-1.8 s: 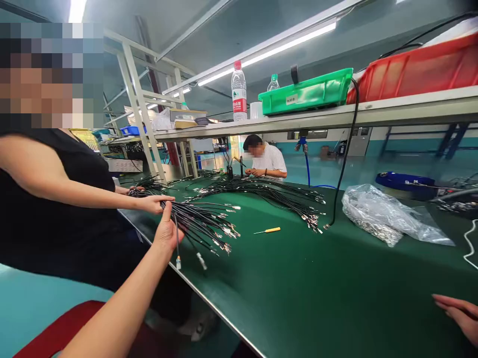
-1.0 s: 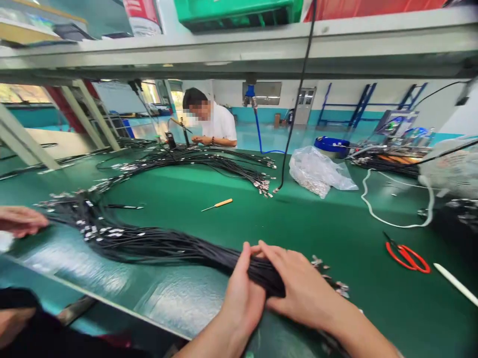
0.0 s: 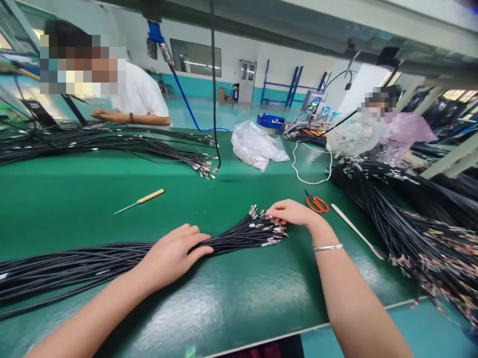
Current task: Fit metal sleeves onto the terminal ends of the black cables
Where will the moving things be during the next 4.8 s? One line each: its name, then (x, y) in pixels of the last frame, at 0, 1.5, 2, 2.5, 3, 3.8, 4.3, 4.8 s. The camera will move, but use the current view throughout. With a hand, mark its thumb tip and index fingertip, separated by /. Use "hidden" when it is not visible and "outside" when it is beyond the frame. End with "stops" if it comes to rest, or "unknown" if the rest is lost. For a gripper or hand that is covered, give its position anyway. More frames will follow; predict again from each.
bundle of black cables with metal terminals: (112, 261) (154, 252) stops
black cable with metal terminal: hidden (267, 247) (267, 247) (272, 250) (277, 257) (281, 257) stops
left hand: (211, 248)/(212, 240) (253, 231)/(253, 229) (248, 224)/(255, 223) (271, 251)/(269, 254) (279, 263)/(284, 262) (285, 265)/(285, 262) (283, 260)/(284, 255) (287, 263)/(286, 258)
right hand: (267, 214)/(268, 219) (275, 197)/(273, 200) (284, 237)/(282, 229) (290, 237)/(286, 239) (286, 260)/(283, 252) (291, 258)/(287, 254) (292, 257)/(288, 252) (295, 257)/(291, 253)

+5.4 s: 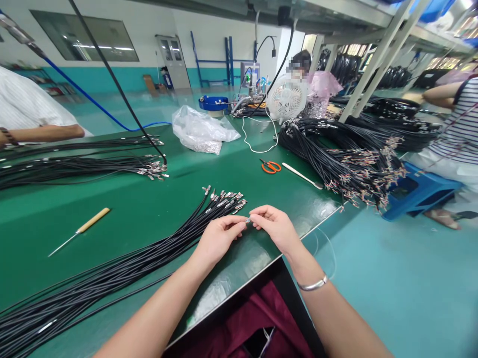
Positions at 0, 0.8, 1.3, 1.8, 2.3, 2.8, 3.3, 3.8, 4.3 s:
black cable with metal terminal: (246, 221) (246, 222) (244, 223) (246, 222) (248, 223) (258, 239) stops
left hand: (250, 224)/(252, 223) (245, 228)/(248, 226) (243, 227)/(246, 228) (243, 228)/(245, 228) (246, 230)/(244, 238) (232, 220)/(231, 221) (227, 218)/(231, 224) (243, 221)/(243, 229) (241, 220)/(242, 231)
right hand: (251, 217)/(251, 216) (252, 217)/(251, 215) (248, 222)/(248, 218) (252, 217)/(251, 216) (254, 218)/(255, 215) (267, 228)/(266, 231) (242, 210)/(239, 210) (242, 214)/(244, 219) (243, 215)/(241, 215)

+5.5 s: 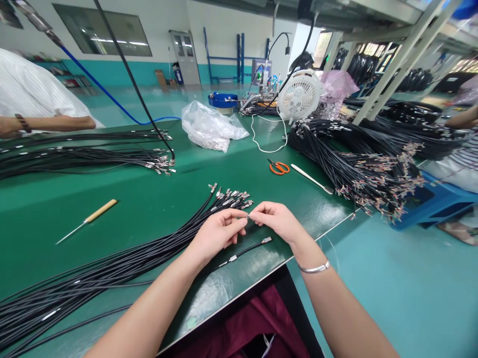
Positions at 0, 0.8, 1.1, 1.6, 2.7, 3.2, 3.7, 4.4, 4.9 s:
black cable with metal terminal: (248, 216) (248, 219) (247, 219) (248, 221) (252, 229) (261, 249) (263, 257) stops
black cable with metal terminal: hidden hidden hidden hidden hidden hidden (243, 207) (260, 223) (260, 221)
left hand: (248, 221)/(248, 219) (248, 221)/(250, 223) (249, 222)/(247, 226) (249, 221)/(249, 228) (252, 235)/(254, 233) (255, 252)/(260, 259) (233, 216)/(240, 212) (254, 227)/(262, 228) (255, 226)/(263, 224)
right hand: (251, 216)/(252, 218) (251, 216)/(253, 219) (250, 219)/(253, 221) (250, 217)/(252, 220) (256, 224)/(259, 228) (262, 225)/(262, 229) (253, 203)/(251, 203) (265, 223)/(265, 217) (266, 223)/(264, 217)

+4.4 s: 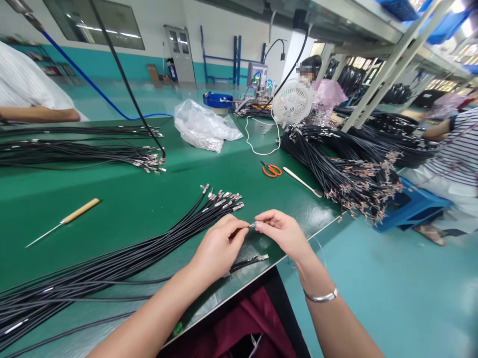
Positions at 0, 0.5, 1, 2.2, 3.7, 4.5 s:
black cable with metal terminal: (252, 226) (251, 224) (248, 229) (248, 225) (237, 214) (236, 217)
left hand: (246, 230)/(253, 230) (247, 229)/(255, 226) (249, 231)/(247, 239) (247, 228)/(244, 236) (237, 220)/(236, 224) (143, 272)/(152, 271)
right hand: (257, 226)/(256, 220) (257, 226)/(256, 220) (252, 223)/(251, 220) (252, 220)/(251, 218) (245, 220)/(243, 210) (252, 212)/(254, 209)

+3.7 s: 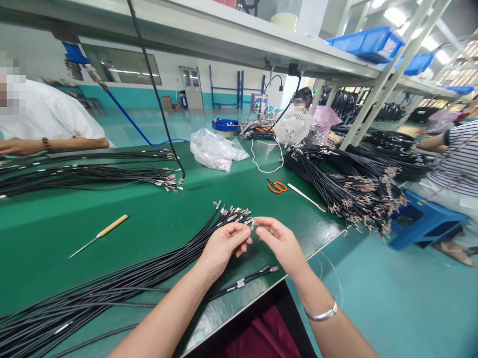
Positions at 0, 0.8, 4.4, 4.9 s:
black cable with metal terminal: (251, 225) (236, 244) (33, 308) (83, 186)
left hand: (252, 230)/(250, 234) (174, 276)/(181, 276) outside unknown
right hand: (259, 230)/(256, 222) (264, 223)/(266, 221) unknown

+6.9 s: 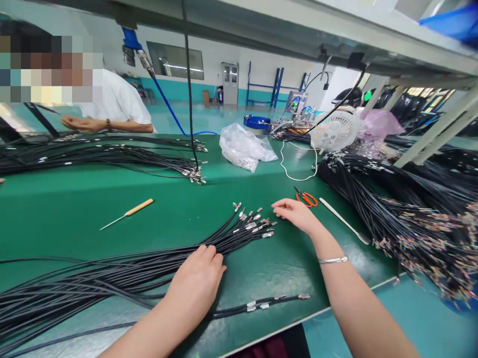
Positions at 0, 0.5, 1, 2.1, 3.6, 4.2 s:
black cable with metal terminal: hidden hidden (266, 238) (262, 230) stops
left hand: (222, 265)/(220, 269) (237, 255)/(239, 259) (243, 253)/(246, 255) (262, 233)/(264, 229) (264, 234)/(263, 239) (261, 232)/(259, 230)
right hand: (275, 212)/(272, 209) (264, 221)/(263, 222) (260, 214)/(257, 211) (266, 223)/(269, 227) (265, 227)/(268, 232) (266, 222)/(269, 227)

